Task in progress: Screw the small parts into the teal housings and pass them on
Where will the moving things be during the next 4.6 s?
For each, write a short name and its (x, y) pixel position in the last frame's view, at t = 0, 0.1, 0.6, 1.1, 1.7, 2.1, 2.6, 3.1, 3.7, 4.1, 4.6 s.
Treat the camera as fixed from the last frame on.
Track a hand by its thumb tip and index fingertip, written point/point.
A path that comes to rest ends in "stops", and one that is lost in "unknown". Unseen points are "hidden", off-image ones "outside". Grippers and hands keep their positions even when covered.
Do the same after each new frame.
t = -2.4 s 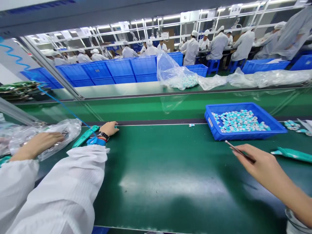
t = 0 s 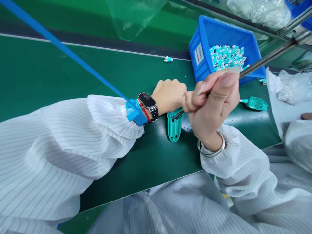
metal rod tool: (239, 75) (239, 79) (238, 75) (198, 96) (172, 140) (224, 128) (243, 116) (238, 115) (241, 106) (232, 108) (189, 124)
left hand: (185, 97)/(178, 99) (186, 96)/(178, 99) (185, 96)/(176, 97) (185, 94)/(177, 99) (185, 91)/(177, 96) stops
right hand: (239, 68)/(207, 94) (244, 68)/(208, 94) (250, 56)/(220, 83) (182, 108)/(183, 121) (166, 142)/(164, 146) (230, 120)/(208, 142) (266, 101)/(220, 129) (262, 104)/(218, 133) (271, 94)/(220, 122) (248, 94)/(214, 124) (175, 137)/(175, 138)

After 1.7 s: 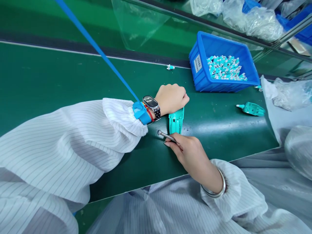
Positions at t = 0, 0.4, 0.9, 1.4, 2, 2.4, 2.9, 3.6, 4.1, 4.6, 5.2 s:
metal rod tool: (173, 140) (218, 127) (232, 116) (228, 116) (232, 109) (224, 110) (188, 124) (187, 187) (187, 182) (202, 155) (197, 117)
teal housing: (176, 120) (176, 121) (177, 122) (178, 122) (177, 121) (178, 121) (179, 120) (178, 118) (178, 111) (178, 111) (179, 120)
tiny metal clip: (167, 137) (167, 137) (167, 137) (167, 137) (167, 137) (167, 137) (167, 137) (172, 170) hidden hidden hidden
left hand: (185, 96)/(179, 100) (186, 96)/(179, 100) (186, 95)/(181, 99) (186, 95)/(181, 98) (185, 94)/(180, 98) (186, 95)/(182, 99) (185, 95)/(181, 99) (185, 94)/(178, 100) (187, 90)/(175, 91) (186, 92)/(175, 92) (184, 95)/(180, 99)
right hand: (168, 142)/(166, 145) (222, 120)/(205, 140) (249, 104)/(215, 128) (244, 107)/(213, 131) (255, 99)/(215, 122) (236, 98)/(210, 124) (176, 135)/(176, 137) (177, 177)/(174, 177) (178, 175)/(172, 168) (197, 155)/(192, 156) (180, 118)/(191, 126)

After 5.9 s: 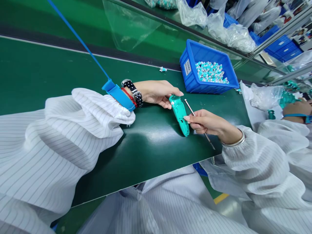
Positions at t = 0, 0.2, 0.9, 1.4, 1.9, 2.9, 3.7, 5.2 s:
metal rod tool: (199, 124) (200, 123) (203, 125) (205, 124) (207, 123) (231, 93) (223, 91) (225, 97)
teal housing: (179, 116) (181, 115) (184, 116) (186, 118) (185, 120) (170, 127) stops
left hand: (183, 96)/(178, 101) (187, 96)/(181, 101) (194, 98)/(185, 100) (196, 101)/(186, 103) (195, 102)/(186, 106) (180, 102)/(172, 107) stops
right hand: (184, 119)/(195, 124) (185, 118)/(197, 124) (186, 118)/(200, 124) (188, 120)/(200, 125) (186, 122)/(200, 126) (247, 71)/(220, 104) (243, 71)/(213, 105) (227, 93)/(205, 113)

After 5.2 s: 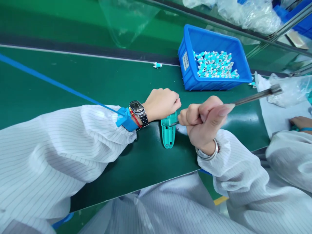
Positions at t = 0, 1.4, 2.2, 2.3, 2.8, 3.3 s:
metal rod tool: (227, 106) (193, 97) (195, 96) (195, 96) (194, 97) (206, 100)
teal housing: (169, 128) (195, 114) (200, 114) (201, 115) (199, 116) (218, 118)
small teal and white part: (157, 65) (180, 82) (187, 85) (187, 86) (186, 89) hidden
left hand: (178, 101)/(171, 107) (181, 79)/(178, 81) (189, 84)/(175, 91) (189, 85)/(175, 91) (188, 87)/(173, 95) (200, 92)/(185, 109)
right hand: (228, 105)/(204, 122) (183, 99)/(179, 105) (185, 103)/(181, 106) (185, 103)/(182, 107) (185, 104)/(180, 108) (199, 112)/(191, 113)

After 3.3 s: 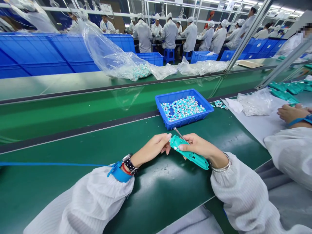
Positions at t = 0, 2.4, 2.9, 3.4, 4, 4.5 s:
metal rod tool: (182, 137) (207, 128) (205, 125) (206, 124) stops
teal housing: (189, 152) (231, 111) stops
blue parts tray: (183, 109) (175, 110) stops
left hand: (173, 135)/(169, 149) (196, 118)/(193, 108) (196, 118)/(195, 107) (193, 117)/(192, 108) (197, 117)/(194, 106) (192, 111)/(190, 106)
right hand: (178, 150)/(177, 150) (220, 126)/(218, 126) (220, 126)/(218, 127) unknown

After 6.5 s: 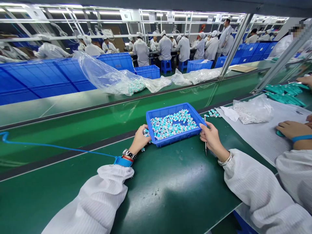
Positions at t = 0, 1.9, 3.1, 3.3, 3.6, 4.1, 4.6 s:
metal rod tool: (205, 135) hidden (167, 172) (164, 172) (162, 173) (164, 170) (160, 173)
teal housing: hidden (3, 216) (162, 186) stops
handful of small teal and white parts: (146, 133) (145, 142) stops
left hand: (154, 135)/(150, 131) (45, 193)/(43, 178) (164, 156)/(162, 162) stops

